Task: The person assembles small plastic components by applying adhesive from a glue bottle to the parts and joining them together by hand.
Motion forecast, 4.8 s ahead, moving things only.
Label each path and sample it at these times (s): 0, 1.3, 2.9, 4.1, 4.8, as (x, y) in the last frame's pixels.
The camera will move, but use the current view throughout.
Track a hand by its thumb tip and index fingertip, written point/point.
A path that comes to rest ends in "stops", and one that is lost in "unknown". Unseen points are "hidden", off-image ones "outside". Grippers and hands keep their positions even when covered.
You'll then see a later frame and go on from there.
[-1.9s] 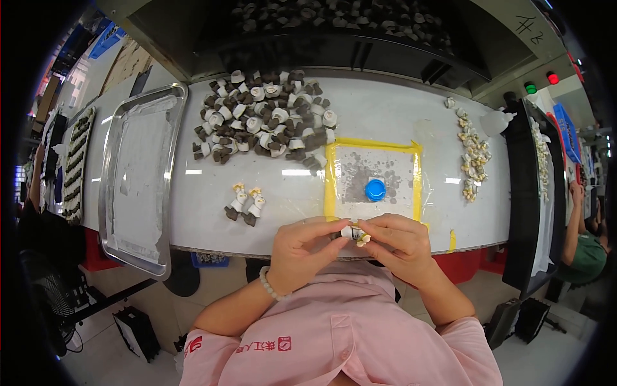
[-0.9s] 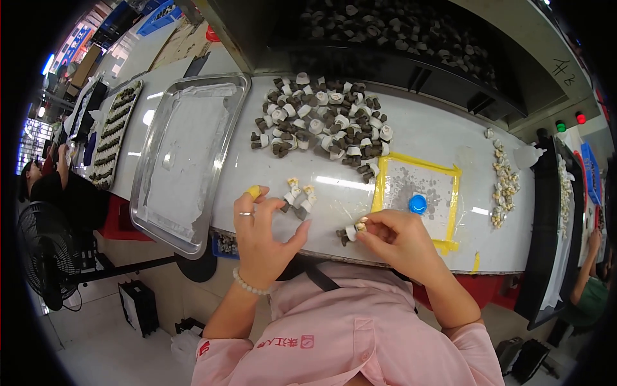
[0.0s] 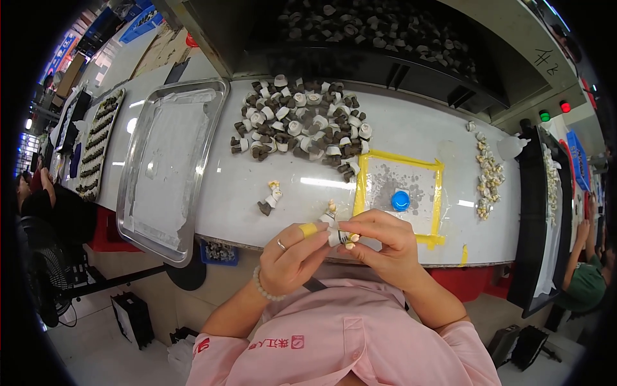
white and gray figurine with yellow head: (338, 237) (345, 240) (338, 237) hidden (345, 226)
white and gray figurine with yellow head: (270, 199) (270, 199) (283, 207) (327, 224) (327, 209)
left hand: (324, 244)/(324, 233) (332, 244)/(336, 225) (283, 218)/(280, 203) (314, 236)/(315, 228) (323, 232)/(332, 209)
right hand: (346, 249)/(339, 226) (353, 248)/(350, 231) (344, 241)/(350, 229) (344, 241)/(338, 218) (360, 233)/(350, 221)

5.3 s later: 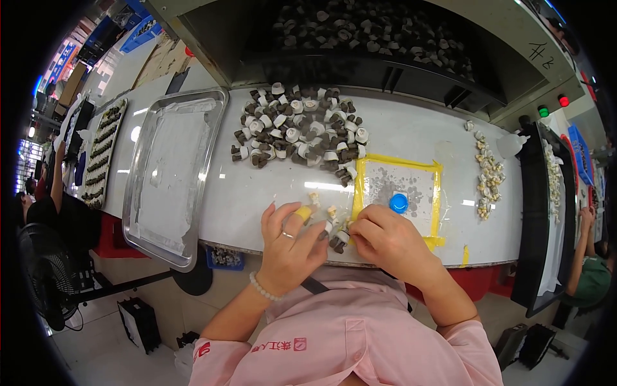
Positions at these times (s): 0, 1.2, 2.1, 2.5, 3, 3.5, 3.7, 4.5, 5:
white and gray figurine with yellow head: (327, 225) (311, 218) (251, 201) stops
white and gray figurine with yellow head: (341, 236) (322, 227) (261, 206) stops
white and gray figurine with yellow head: (311, 207) (304, 211) (241, 198) stops
white and gray figurine lower body: (346, 174) (346, 174) (346, 174) (348, 180) (343, 208) (353, 222) (356, 225) (366, 225) (368, 229)
white and yellow figurine upper body: hidden hidden (497, 187) (462, 186) (430, 202) (399, 203) (400, 203) (391, 220) (375, 229)
left hand: (315, 242)/(322, 223) (311, 239)/(304, 217) (263, 212)/(236, 189) (345, 193)/(343, 168) (337, 221)/(333, 201) (350, 239)/(350, 209) (354, 242)/(356, 215) (349, 230)/(357, 214) (354, 235)/(363, 222)
right hand: (361, 241)/(354, 229) (333, 236)/(329, 222) (487, 189)/(492, 183) (462, 191)/(465, 182) (432, 209)/(434, 195) (404, 212)/(404, 200) (404, 211)/(402, 200) (395, 228)/(393, 209) (381, 239)/(377, 221)

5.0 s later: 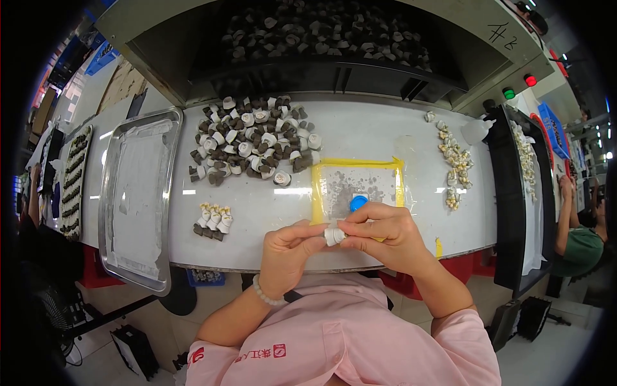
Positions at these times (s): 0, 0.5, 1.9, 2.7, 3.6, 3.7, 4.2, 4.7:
white and gray figurine lower body: (330, 236) (328, 232) (231, 232) stops
white and yellow figurine upper body: (339, 234) (337, 230) (237, 218) stops
white and gray figurine lower body: (281, 179) (281, 179) hidden (297, 235) (327, 228) (330, 228) (337, 230) (336, 231)
white and yellow figurine upper body: hidden hidden (397, 190) (386, 200) (360, 205) (362, 205) (355, 223) (349, 228)
left hand: (318, 242)/(325, 228) (317, 239)/(322, 224) (296, 206)/(286, 194) (297, 242)/(295, 223) (321, 235)/(327, 214) (321, 235)/(327, 215) (325, 235)/(331, 218) (326, 236)/(331, 221)
right hand: (345, 244)/(338, 227) (346, 240)/(340, 222) (397, 200)/(394, 183) (391, 208)/(391, 194) (371, 211)/(363, 201) (372, 211)/(363, 200) (362, 230)/(351, 211) (356, 236)/(345, 218)

